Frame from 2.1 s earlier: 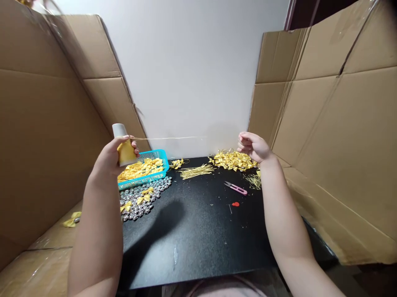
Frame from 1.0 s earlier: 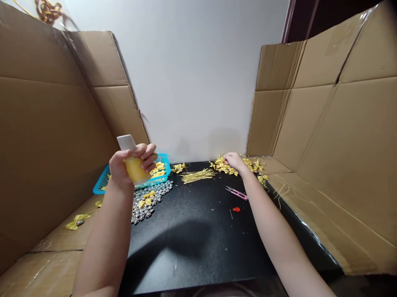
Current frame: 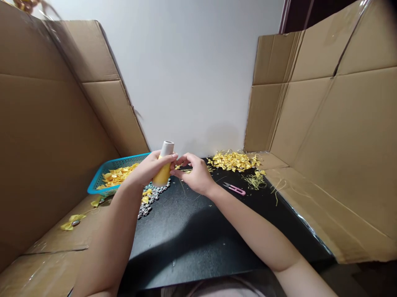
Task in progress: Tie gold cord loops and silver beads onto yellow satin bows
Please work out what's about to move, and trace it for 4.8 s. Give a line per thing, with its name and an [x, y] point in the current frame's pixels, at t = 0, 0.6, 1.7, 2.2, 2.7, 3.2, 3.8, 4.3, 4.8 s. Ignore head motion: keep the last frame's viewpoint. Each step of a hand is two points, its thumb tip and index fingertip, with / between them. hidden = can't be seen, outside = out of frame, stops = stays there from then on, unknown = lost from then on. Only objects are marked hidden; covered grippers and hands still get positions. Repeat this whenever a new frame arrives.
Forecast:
cone spool of yellow thread: [163, 164] [163, 166] [154, 164] [165, 169] [166, 168] [164, 167] [166, 168] [170, 169] [182, 181]
left hand: [179, 157]/[173, 165] [180, 158]/[174, 164] [170, 155]/[166, 162] [182, 159]/[174, 167] [173, 158]/[179, 161] [171, 157]/[171, 162] [175, 157]/[175, 163] [177, 160]/[178, 165] [192, 183]/[191, 187]
right hand: [170, 171]/[177, 166] [178, 168]/[184, 172] [186, 164]/[189, 161] [175, 175]/[174, 175] [181, 170]/[186, 171] [210, 161]/[210, 166] [209, 153]/[211, 153] [181, 170]/[184, 176] [196, 167]/[207, 169]

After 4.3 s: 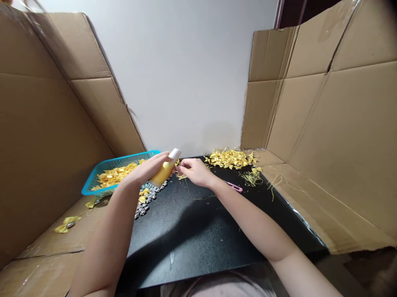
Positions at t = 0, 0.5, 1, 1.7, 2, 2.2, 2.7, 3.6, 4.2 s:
cone spool of yellow thread: [166, 168] [178, 180] [178, 174] [178, 177] [170, 164] [176, 180] [167, 166] [175, 177] [167, 161]
left hand: [172, 159]/[174, 164] [188, 182]/[187, 186] [190, 177]/[184, 173] [187, 183]/[191, 174] [181, 162]/[183, 156] [184, 185]/[187, 182] [177, 159]/[179, 159] [193, 178]/[188, 181] [169, 146]/[176, 156]
right hand: [177, 169]/[180, 175] [191, 166]/[202, 168] [188, 164]/[195, 168] [192, 158]/[196, 164] [189, 162]/[196, 168] [190, 162]/[198, 168] [182, 169]/[181, 160] [188, 164]/[195, 170] [171, 173]/[173, 169]

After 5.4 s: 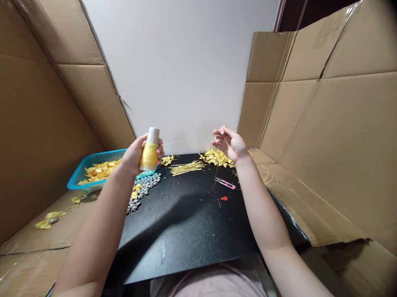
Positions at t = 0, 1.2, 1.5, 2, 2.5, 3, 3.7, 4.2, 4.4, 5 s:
cone spool of yellow thread: [150, 150] [152, 160] [151, 160] [148, 160] [153, 157] [161, 162] [169, 155] [169, 155] [166, 154] [170, 158]
left hand: [154, 134]/[160, 143] [161, 145]/[169, 157] [159, 144]/[168, 155] [158, 143]/[162, 156] [161, 140]/[167, 149] [167, 144]/[177, 155] [170, 149]/[179, 148] [169, 147]/[180, 145] [166, 145]/[179, 143] [173, 154]/[175, 151]
right hand: [222, 123]/[223, 136] [278, 121]/[280, 127] [285, 122]/[286, 128] [279, 120]/[278, 129] [186, 146]/[187, 146] [173, 156]/[177, 166] [188, 145]/[193, 150] [187, 144]/[191, 147] [200, 138]/[202, 142] [185, 148]/[187, 154]

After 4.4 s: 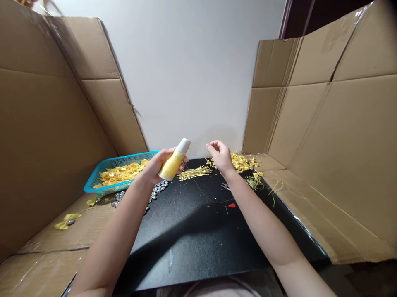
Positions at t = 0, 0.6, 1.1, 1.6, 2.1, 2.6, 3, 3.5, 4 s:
cone spool of yellow thread: [175, 160] [178, 163] [173, 162] [177, 165] [175, 163] [179, 164] [181, 167] [170, 157] [169, 159]
left hand: [175, 151]/[187, 149] [182, 160]/[183, 157] [175, 156]/[182, 154] [182, 160]/[181, 163] [179, 159]/[179, 160] [184, 160]/[184, 162] [186, 171]/[188, 166] [174, 156]/[175, 158] [174, 154]/[176, 153]
right hand: [207, 144]/[209, 148] [193, 154]/[195, 159] [226, 133]/[225, 137] [197, 155]/[203, 166] [205, 169]/[212, 173] [184, 164]/[190, 172] [203, 152]/[209, 162] [206, 159]/[213, 166] [199, 157]/[199, 148]

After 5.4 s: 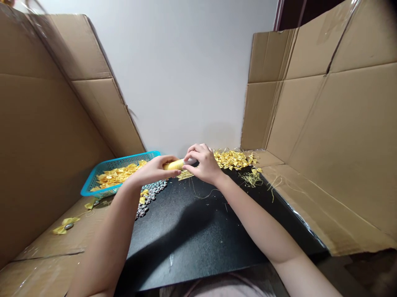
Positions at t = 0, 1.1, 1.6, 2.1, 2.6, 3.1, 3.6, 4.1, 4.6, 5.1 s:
cone spool of yellow thread: [177, 165] [179, 162] [178, 161] [177, 160] [177, 165] [175, 164] [173, 165] [171, 172] [168, 169] [166, 162]
left hand: [183, 172]/[181, 169] [180, 171]/[177, 163] [180, 169]/[176, 161] [180, 168]/[176, 160] [180, 176]/[177, 166] [179, 175]/[175, 166] [175, 174]/[173, 167] [171, 182]/[172, 170] [169, 177]/[169, 170] [172, 166]/[168, 165]
right hand: [183, 166]/[186, 163] [183, 171]/[184, 159] [190, 167]/[190, 156] [190, 167]/[190, 156] [187, 176]/[197, 161] [185, 174]/[200, 163] [193, 166]/[189, 164] [189, 175]/[191, 174] [188, 172]/[187, 169] [193, 157]/[192, 150]

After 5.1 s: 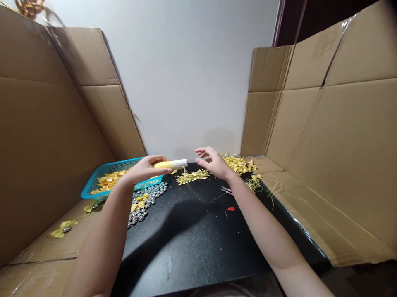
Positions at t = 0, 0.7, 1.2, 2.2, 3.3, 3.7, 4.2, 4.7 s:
cone spool of yellow thread: [169, 166] [168, 161] [170, 162] [176, 164] [169, 158] [151, 148] [166, 157] [173, 166]
left hand: [174, 170]/[170, 169] [174, 165]/[167, 166] [176, 167]/[170, 168] [182, 167]/[175, 167] [176, 158]/[169, 162] [154, 146]/[153, 152] [170, 154]/[172, 158] [177, 161]/[175, 168]
right hand: [195, 162]/[194, 155] [204, 162]/[205, 162] [186, 164]/[186, 167] [196, 171]/[195, 172] [181, 173]/[182, 169] [205, 165]/[206, 169] [189, 166]/[192, 161] [199, 155]/[198, 162]

